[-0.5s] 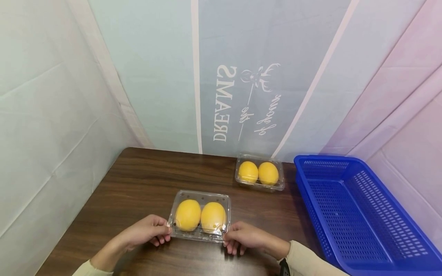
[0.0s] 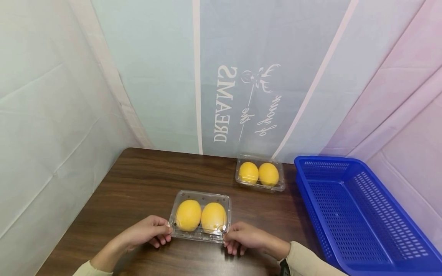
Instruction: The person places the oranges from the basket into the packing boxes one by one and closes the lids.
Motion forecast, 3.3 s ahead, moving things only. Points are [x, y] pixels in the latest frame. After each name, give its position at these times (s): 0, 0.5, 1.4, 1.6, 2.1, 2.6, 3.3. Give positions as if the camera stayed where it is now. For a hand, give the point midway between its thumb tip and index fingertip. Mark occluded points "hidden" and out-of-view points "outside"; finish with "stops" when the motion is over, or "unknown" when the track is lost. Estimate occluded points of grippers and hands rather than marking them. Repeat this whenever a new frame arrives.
clear plastic clamshell box: [201, 216] [201, 212] [204, 193] [205, 188] [207, 179] [208, 172] [209, 171]
yellow orange: [214, 218] [215, 213] [216, 194] [217, 189] [217, 181] [218, 174] [218, 171]
left hand: [173, 236] [175, 233] [183, 209] [185, 205] [186, 194] [187, 184] [188, 182]
right hand: [228, 247] [229, 240] [228, 214] [228, 208] [229, 197] [228, 192] [228, 191]

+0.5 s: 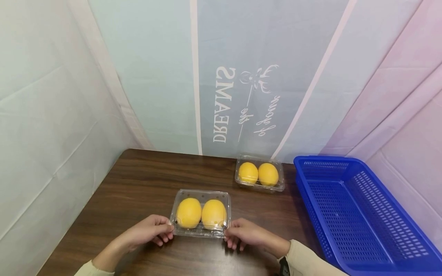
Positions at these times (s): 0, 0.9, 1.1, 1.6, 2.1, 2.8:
clear plastic clamshell box: [201, 213] [204, 194] [204, 189] [206, 180] [207, 173] [208, 171]
yellow orange: [214, 214] [215, 195] [216, 190] [217, 182] [217, 174] [218, 172]
left hand: [175, 234] [183, 210] [184, 205] [186, 194] [186, 185] [187, 183]
right hand: [228, 241] [228, 215] [228, 209] [229, 198] [228, 192] [228, 191]

